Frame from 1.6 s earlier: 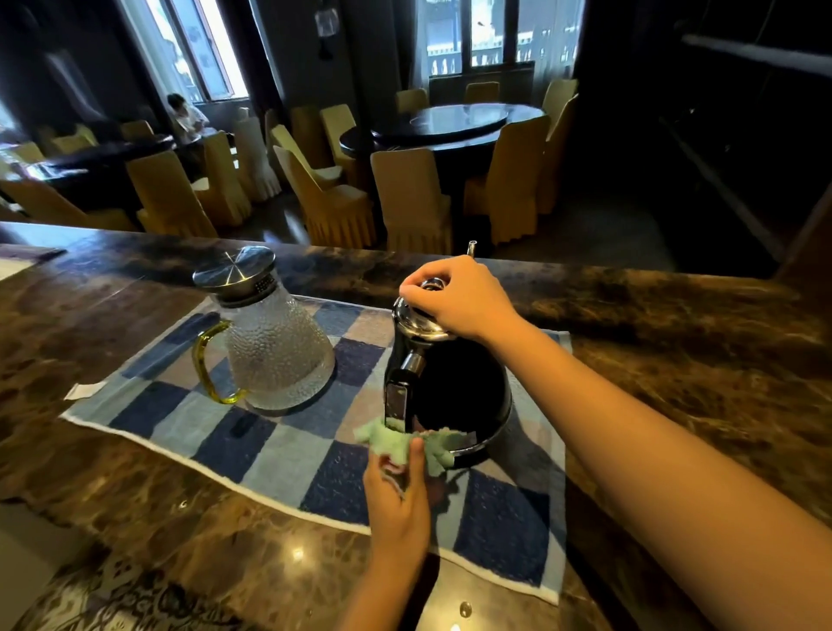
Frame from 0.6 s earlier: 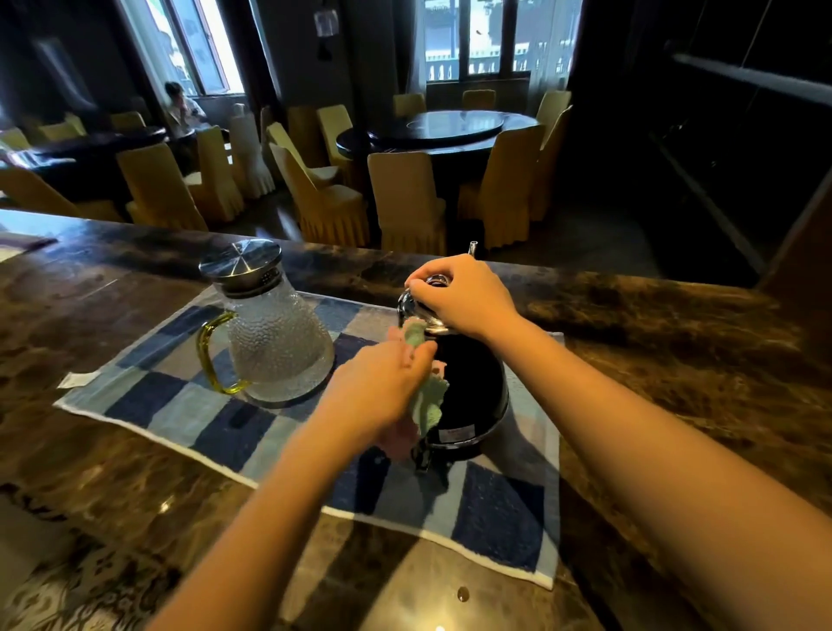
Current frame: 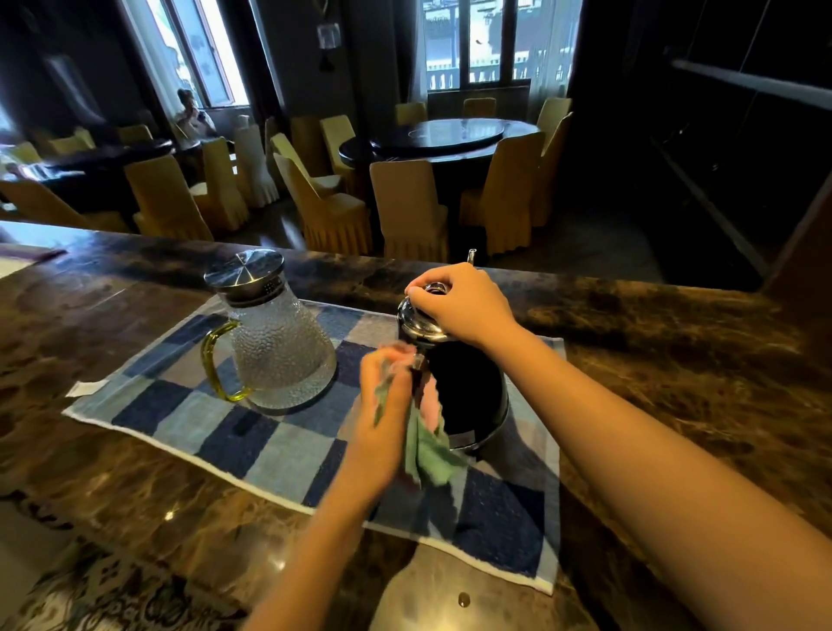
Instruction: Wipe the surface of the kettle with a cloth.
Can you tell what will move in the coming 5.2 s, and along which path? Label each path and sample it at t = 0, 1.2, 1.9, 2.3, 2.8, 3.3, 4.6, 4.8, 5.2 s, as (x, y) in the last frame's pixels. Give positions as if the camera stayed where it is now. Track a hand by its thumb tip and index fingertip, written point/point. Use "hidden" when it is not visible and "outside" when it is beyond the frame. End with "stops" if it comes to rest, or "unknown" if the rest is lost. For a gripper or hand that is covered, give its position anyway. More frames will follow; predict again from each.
green and pink cloth: (426, 433) (383, 435) (432, 412) (424, 415) (303, 366) (394, 357) (396, 365) (421, 323) (400, 373)
left hand: (414, 365)/(423, 364) (330, 383)/(364, 375) (395, 360)/(434, 374) (389, 355)/(416, 401) (275, 329)/(315, 320) (381, 331)/(380, 328) (403, 376)/(405, 336) (420, 311)/(437, 329) (402, 372)/(413, 342)

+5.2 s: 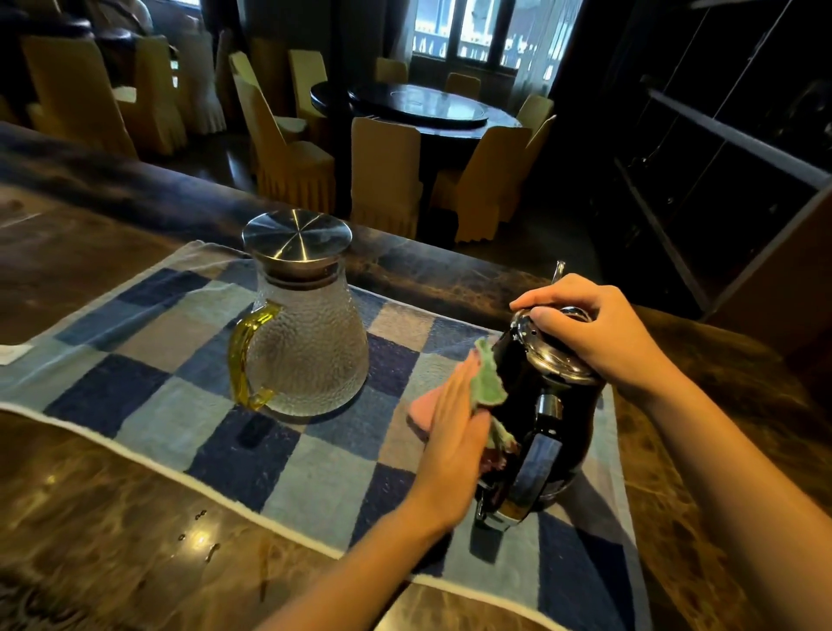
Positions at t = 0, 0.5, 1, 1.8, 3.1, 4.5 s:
green and pink cloth: (478, 397) (471, 362) (481, 351) (498, 333) hidden (548, 283)
left hand: (488, 398)/(492, 360) (491, 343)/(506, 357) (524, 329)/(531, 343) (497, 328)/(519, 347) (502, 310)/(534, 325) (556, 279)/(576, 301)
right hand: (527, 310)/(510, 303) (529, 311)/(514, 301) (533, 316)/(513, 305) (533, 312)/(515, 303) (533, 308)/(525, 298) (584, 262)/(544, 265)

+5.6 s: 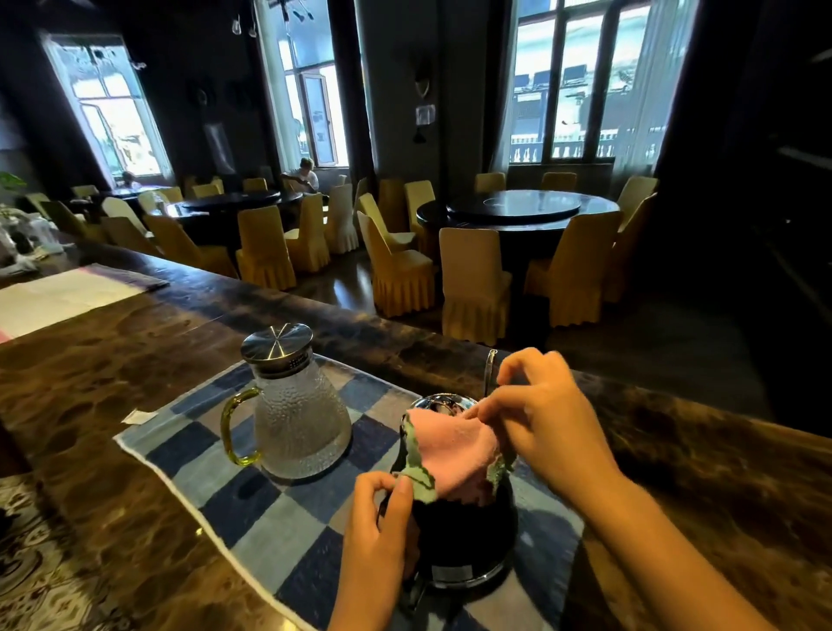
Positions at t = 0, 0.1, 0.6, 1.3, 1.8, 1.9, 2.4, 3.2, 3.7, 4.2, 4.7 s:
green and pink cloth: (451, 453) (439, 454) (434, 408) (441, 404) (497, 459) (496, 443) (470, 397) (491, 420) (494, 437) (475, 404) (476, 420)
left hand: (410, 481)/(411, 503) (410, 471)/(425, 519) (399, 475)/(411, 508) (394, 470)/(410, 532) (398, 471)/(402, 486) (435, 466)/(410, 438) (474, 473)/(439, 386) (473, 478)/(441, 393) (455, 469)/(429, 408) (436, 479)/(421, 412) (440, 493)/(416, 399)
right hand: (484, 413)/(474, 413) (452, 432)/(449, 413) (431, 382)/(407, 389) (445, 371)/(419, 396) (501, 452)/(475, 445) (494, 435)/(481, 418) (468, 396)/(459, 405) (477, 418)/(468, 417) (498, 412)/(472, 410) (497, 379)/(466, 381) (486, 390)/(459, 392)

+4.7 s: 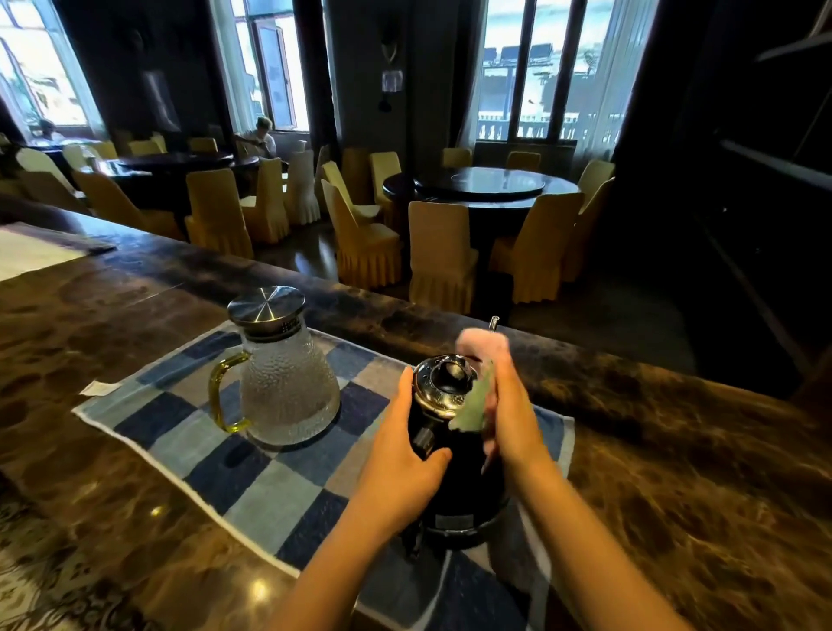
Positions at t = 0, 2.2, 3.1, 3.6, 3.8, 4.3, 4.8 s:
green and pink cloth: (478, 380) (404, 428) (419, 490) (419, 451) (432, 480) (427, 494) (426, 513)
left hand: (448, 449)/(425, 358) (423, 397)/(434, 400) (400, 444)/(424, 474) (409, 414)/(441, 443) (421, 440)/(417, 443) (408, 444)/(445, 485) (412, 465)/(438, 487)
right hand: (490, 351)/(459, 354) (424, 352)/(414, 364) (429, 350)/(413, 362) stops

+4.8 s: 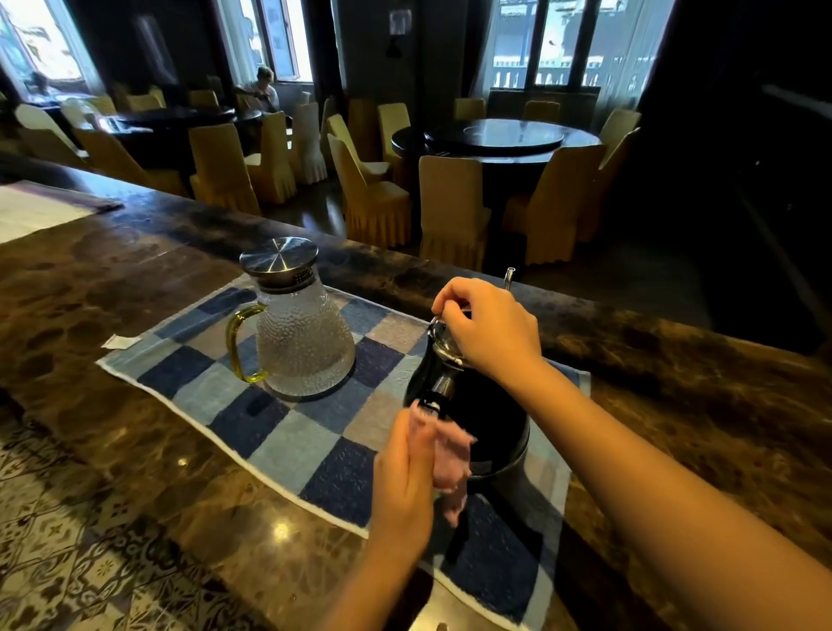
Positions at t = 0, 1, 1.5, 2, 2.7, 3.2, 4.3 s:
green and pink cloth: (446, 455) (454, 435) (431, 483) (445, 423) (445, 302) (484, 347) (472, 297)
left hand: (433, 410)/(457, 432) (449, 381)/(476, 405) (444, 481)/(423, 426) (468, 383)/(492, 358) (438, 299)/(447, 298) (489, 349)/(484, 361) (460, 348)/(433, 296)
right hand: (449, 299)/(435, 313) (449, 298)/(435, 311) (449, 298)/(435, 311) (450, 277)/(442, 304) (479, 253)/(451, 266) (524, 248)/(464, 271) (488, 297)/(455, 292)

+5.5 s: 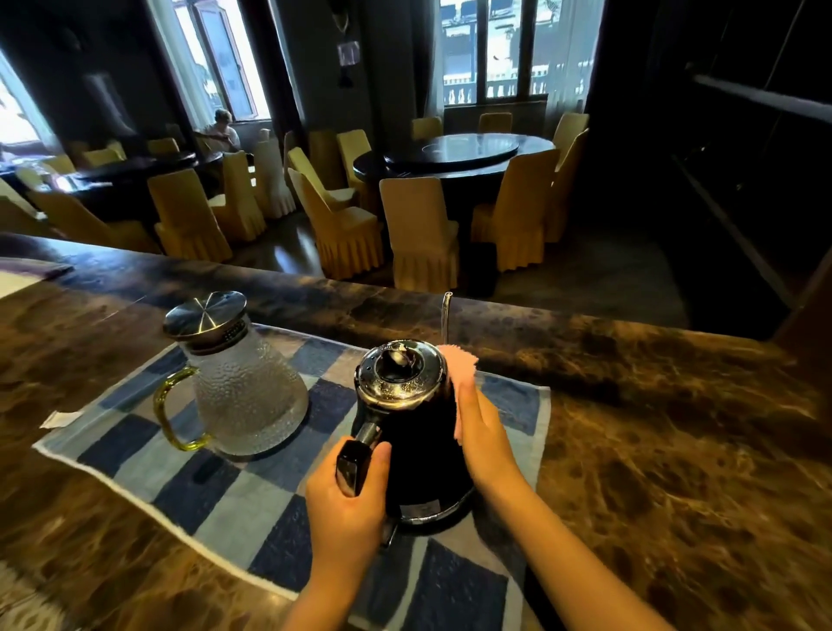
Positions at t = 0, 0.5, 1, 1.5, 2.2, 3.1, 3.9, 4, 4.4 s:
green and pink cloth: (458, 377) (447, 382) (450, 390) (435, 337) (414, 297) (493, 458) (614, 504) (619, 485) (642, 478)
left hand: (386, 441)/(385, 477) (384, 447)/(379, 466) (381, 447)/(392, 454) (374, 454)/(392, 452) (384, 447)/(387, 470) (386, 447)/(347, 405) (627, 464)/(592, 465) (629, 449)/(603, 457) (630, 434)/(631, 437)
right hand: (464, 375)/(432, 381) (464, 368)/(440, 355) (449, 378)/(438, 389) (452, 299)/(431, 315) (416, 265)/(394, 268) (502, 456)/(487, 461) (671, 478)/(655, 518) (702, 479)/(681, 500) (711, 482)/(696, 469)

